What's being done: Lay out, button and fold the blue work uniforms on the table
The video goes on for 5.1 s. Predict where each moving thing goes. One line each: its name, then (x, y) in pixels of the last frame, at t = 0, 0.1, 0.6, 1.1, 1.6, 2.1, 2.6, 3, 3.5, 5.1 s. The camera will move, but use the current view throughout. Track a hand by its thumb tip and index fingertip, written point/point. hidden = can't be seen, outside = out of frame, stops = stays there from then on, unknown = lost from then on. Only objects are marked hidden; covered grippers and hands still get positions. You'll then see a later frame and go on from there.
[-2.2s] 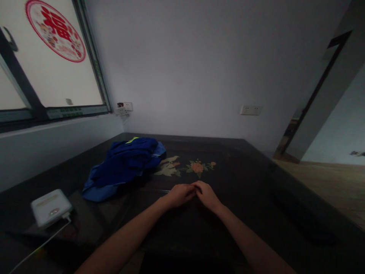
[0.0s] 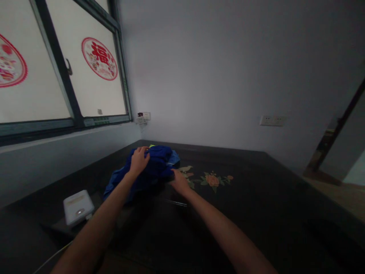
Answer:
dark blue work jacket with reflective stripes: (153, 166) (151, 165) (150, 164) (190, 171) (227, 215) (210, 207) (212, 212) (218, 218) (216, 203) (198, 197)
left hand: (150, 154)/(150, 149) (143, 153)/(140, 147) (146, 162)/(146, 157) (185, 163)/(189, 154) (216, 203)/(226, 195) (186, 177)/(187, 174) (185, 175)/(186, 166) (200, 197)/(204, 187) (155, 164)/(154, 162) (159, 173)/(160, 173)
right hand: (172, 183)/(171, 170) (166, 178)/(169, 162) (162, 171)/(157, 169) (208, 170)/(203, 168) (262, 253)/(248, 227) (244, 197)/(242, 201) (241, 199)/(239, 193) (234, 207)/(229, 200) (282, 194)/(277, 188) (237, 238)/(228, 220)

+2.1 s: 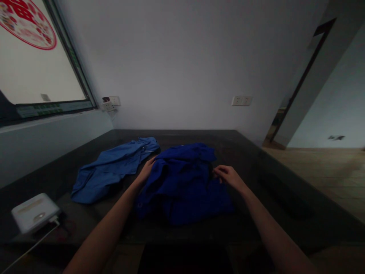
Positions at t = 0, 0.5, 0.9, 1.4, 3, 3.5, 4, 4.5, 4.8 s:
dark blue work jacket with reflective stripes: (184, 183) (185, 186) (191, 190) (187, 178) (173, 177) (164, 176) (171, 184) (177, 197) (184, 198)
left hand: (161, 160)/(164, 158) (160, 159)/(162, 151) (177, 177)/(180, 167) (127, 152)/(126, 151) (133, 162)/(135, 161) unknown
right hand: (213, 169)/(213, 173) (211, 171)/(211, 167) (206, 179)/(202, 174) (241, 162)/(239, 157) (208, 202)/(202, 190) (235, 192)/(229, 189) (203, 184)/(203, 160) (225, 198)/(212, 192) (232, 208)/(224, 204)

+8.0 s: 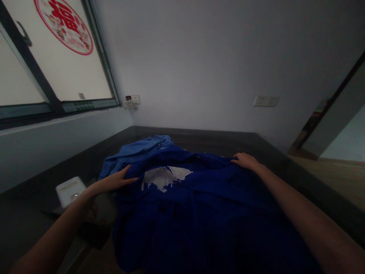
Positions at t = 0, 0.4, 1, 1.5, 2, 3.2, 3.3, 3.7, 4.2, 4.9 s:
dark blue work jacket with reflective stripes: (200, 209) (213, 206) (206, 206) (198, 204) (191, 204) (199, 202) (199, 201) (202, 202) (207, 201) (200, 188)
left hand: (136, 178)/(134, 168) (162, 152)/(163, 149) (184, 151)/(186, 141) (191, 185)/(196, 176) (206, 175)/(203, 159) (201, 171)/(201, 159) (201, 171)/(201, 159) (209, 186)/(208, 172) (210, 183)/(210, 172) (201, 165)/(201, 159)
right hand: (232, 161)/(233, 159) (279, 155)/(287, 159) (278, 182)/(271, 184) (242, 175)/(233, 168) (198, 197)/(194, 192) unknown

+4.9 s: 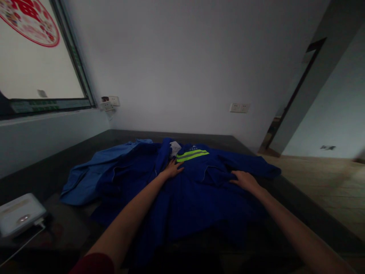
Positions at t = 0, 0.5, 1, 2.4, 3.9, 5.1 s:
dark blue work jacket with reflective stripes: (182, 192) (179, 193) (176, 195) (173, 195) (193, 200) (192, 196)
left hand: (183, 169)/(183, 163) (182, 167)/(184, 164) (180, 161)/(181, 155) unknown
right hand: (231, 181)/(230, 176) (262, 163)/(259, 164) (191, 231)/(185, 214) (194, 209)/(190, 193) (210, 195)/(209, 188) (229, 171)/(227, 169)

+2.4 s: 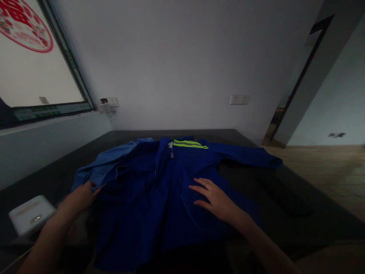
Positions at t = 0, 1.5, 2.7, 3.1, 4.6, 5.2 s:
dark blue work jacket with reflective stripes: (174, 190) (193, 194) (194, 191) (181, 186) (190, 184) (192, 185)
right hand: (195, 203)/(190, 188) (211, 189)/(210, 183) (231, 165)/(229, 163) (238, 168)/(236, 166) (189, 192)/(186, 184) (194, 192)/(189, 186)

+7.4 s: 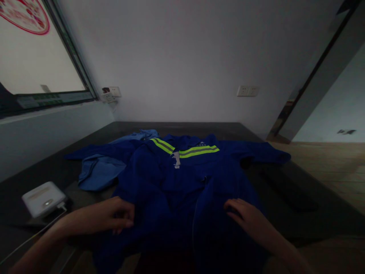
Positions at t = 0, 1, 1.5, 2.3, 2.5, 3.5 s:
dark blue work jacket with reflective stripes: (185, 194) (185, 189) stops
left hand: (134, 224)/(131, 228) (165, 160)/(163, 162) (169, 148)/(167, 154) (188, 168)/(188, 161) (187, 172)/(188, 164) (160, 183)/(164, 172)
right hand: (229, 212)/(224, 212) (186, 151)/(182, 149) (190, 152)/(187, 150) (193, 138)/(189, 137) (190, 139)/(188, 137) (210, 189)/(207, 176)

